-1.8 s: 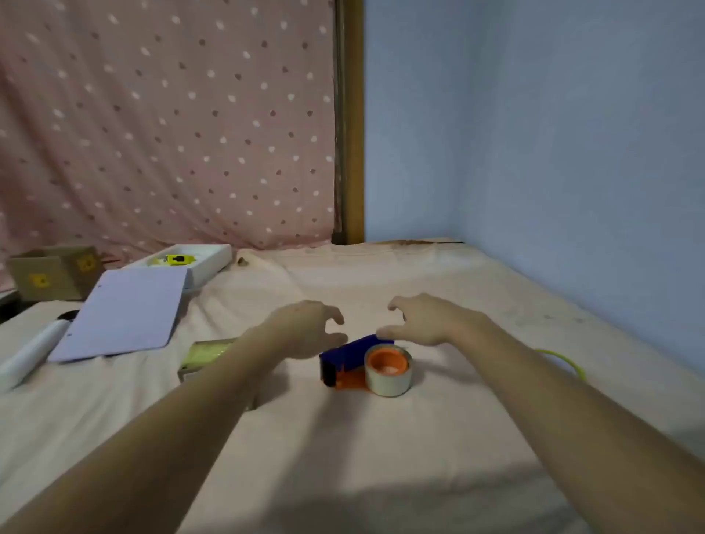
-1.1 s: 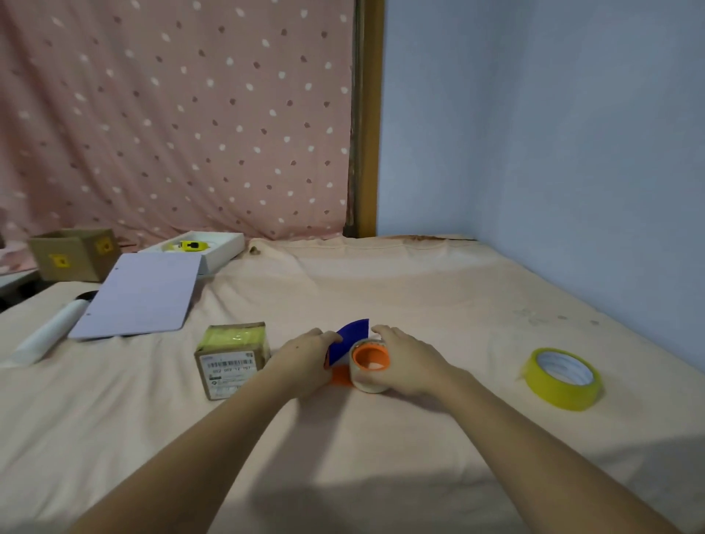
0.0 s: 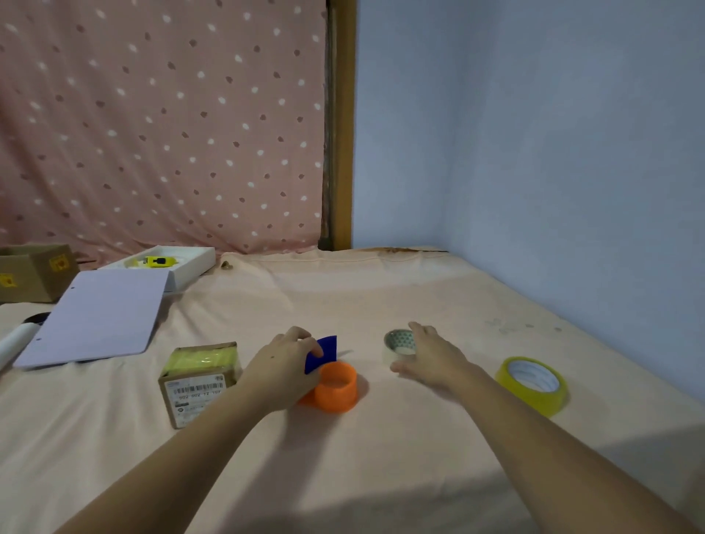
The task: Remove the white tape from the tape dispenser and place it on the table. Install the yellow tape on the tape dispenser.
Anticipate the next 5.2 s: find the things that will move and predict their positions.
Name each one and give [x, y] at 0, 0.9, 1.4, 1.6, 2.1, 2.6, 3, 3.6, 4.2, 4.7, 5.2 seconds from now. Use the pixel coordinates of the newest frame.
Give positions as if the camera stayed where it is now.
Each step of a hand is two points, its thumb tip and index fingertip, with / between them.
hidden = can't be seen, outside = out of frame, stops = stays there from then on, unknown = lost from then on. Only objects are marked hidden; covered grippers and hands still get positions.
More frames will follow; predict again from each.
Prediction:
yellow tape roll: [532, 386] [511, 369] [373, 357] [330, 367] [322, 390] [348, 400] [349, 404] [360, 414] [355, 416] stops
blue and orange tape dispenser: [325, 377] [326, 378] [317, 376] [307, 378] [305, 375] [329, 380] [328, 380] [336, 384] [330, 386] stops
left hand: [319, 365]/[321, 349] [352, 369]/[354, 363] [311, 391]/[290, 401] [294, 399]/[281, 404] [304, 404]/[285, 398] [325, 395]/[324, 392] [321, 401]/[325, 400] [322, 407]/[327, 414] [323, 428]/[296, 402] [323, 416]/[292, 393] [323, 410]/[293, 392]
right hand: [390, 365]/[411, 321] [499, 394]/[498, 334] [374, 379]/[373, 315] [340, 384]/[339, 321] [333, 413]/[329, 355] [357, 425]/[347, 368] [332, 422]/[342, 353] [370, 428]/[335, 387] [329, 405]/[327, 402] [331, 391]/[333, 394] [329, 392]/[334, 399]

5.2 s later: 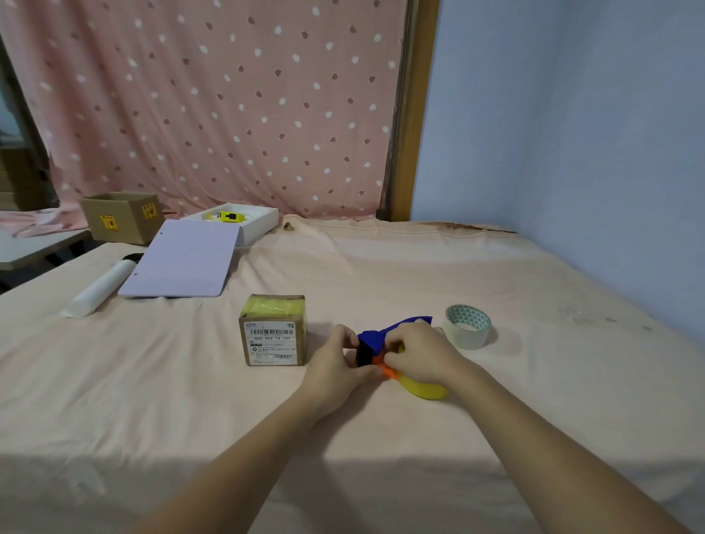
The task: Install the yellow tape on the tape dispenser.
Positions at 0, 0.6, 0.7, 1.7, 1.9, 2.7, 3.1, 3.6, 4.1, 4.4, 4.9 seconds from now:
yellow tape roll: [426, 375] [424, 378] [423, 378] [423, 375] [423, 374] [433, 364] [431, 366] [432, 364] [436, 364] [437, 367] [444, 375]
blue and orange tape dispenser: [392, 350] [391, 350] [391, 350] [392, 346] [391, 347] [402, 351] [401, 351] [400, 351] [406, 355] [408, 354] [417, 356]
left hand: [384, 371]/[355, 349] [383, 371]/[355, 350] [378, 368]/[354, 350] [371, 353]/[351, 345] [370, 351]/[352, 344] [375, 360]/[357, 350] [385, 368]/[373, 369] [366, 360]/[362, 367] [367, 356]/[364, 362] [364, 356]/[365, 362] [364, 355]/[369, 358]
right hand: [389, 355]/[394, 362] [378, 355]/[390, 362] [379, 353]/[391, 362] [378, 357]/[389, 361] [381, 369]/[388, 350] [412, 374]/[388, 320] [394, 359]/[388, 317] [411, 371]/[391, 320] [431, 389]/[398, 324] [427, 394]/[401, 325] [439, 364]/[434, 336]

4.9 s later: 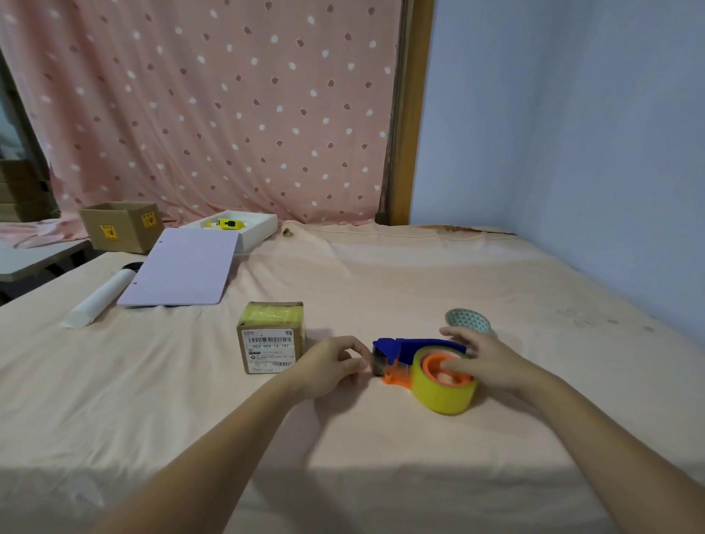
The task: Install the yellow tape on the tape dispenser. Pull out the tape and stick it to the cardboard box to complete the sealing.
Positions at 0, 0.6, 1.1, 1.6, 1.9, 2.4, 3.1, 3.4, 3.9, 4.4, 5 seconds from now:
yellow tape roll: [444, 380] [459, 372] [378, 298] [299, 286] [302, 286] [298, 282] [342, 261] [342, 263] [337, 263] [363, 292] [405, 307]
blue and orange tape dispenser: [416, 361] [432, 346] [353, 272] [270, 270] [272, 270] [271, 269] [310, 254] [310, 256] [306, 255] [335, 278] [377, 291]
left hand: [363, 361]/[368, 364] [363, 356]/[376, 339] [290, 260]/[299, 263] [227, 277]/[231, 273] [224, 287]/[228, 282] [223, 307]/[225, 301] [239, 316]/[241, 313] [240, 322]/[243, 321] [270, 315]/[249, 287] [276, 327]/[280, 318] [274, 319]/[279, 313]
right hand: [438, 369]/[434, 340] [470, 367]/[472, 337] [361, 299]/[380, 256] [281, 280]/[261, 254] [286, 279]/[264, 255] [278, 270]/[260, 258] [318, 249]/[301, 243] [316, 249]/[301, 245] [309, 252]/[293, 246] [344, 275]/[325, 267] [388, 289]/[371, 277]

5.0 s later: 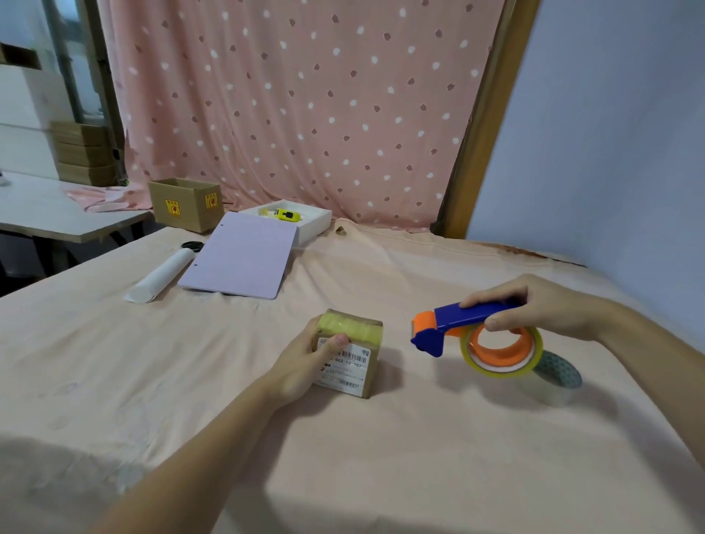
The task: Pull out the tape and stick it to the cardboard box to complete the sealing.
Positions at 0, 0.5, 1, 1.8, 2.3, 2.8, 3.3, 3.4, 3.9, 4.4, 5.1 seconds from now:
yellow tape roll: [501, 347] [493, 382] [476, 407] [476, 426] [461, 404] [445, 369] [475, 385] [489, 389] [499, 384] [514, 387] [533, 392]
blue and orange tape dispenser: [468, 323] [461, 351] [444, 367] [442, 383] [419, 371] [405, 360] [435, 368] [446, 367] [483, 346] [489, 362] [514, 373]
small cardboard box with barcode label: [347, 352] [350, 354] [357, 354] [366, 356] [362, 356] [357, 356] [360, 351] [361, 351] [367, 346] [389, 351] [445, 376]
left hand: [347, 334]/[349, 326] [347, 335]/[351, 335] [339, 327]/[351, 309] [378, 338]/[390, 321] [391, 339]/[389, 332] [377, 330]/[394, 332] [380, 360]/[385, 326] [382, 366]/[385, 326] [389, 363]/[381, 326] [413, 389]/[348, 308] [432, 419]/[433, 375]
right hand: [483, 323]/[462, 304] [472, 354]/[451, 334] [440, 366]/[430, 349] [431, 376]/[434, 381] [411, 361]/[406, 361] [390, 338]/[401, 337] [441, 349]/[439, 354] [460, 351]/[454, 356] [474, 351]/[485, 325] [487, 388]/[488, 349] [452, 393]/[462, 350]

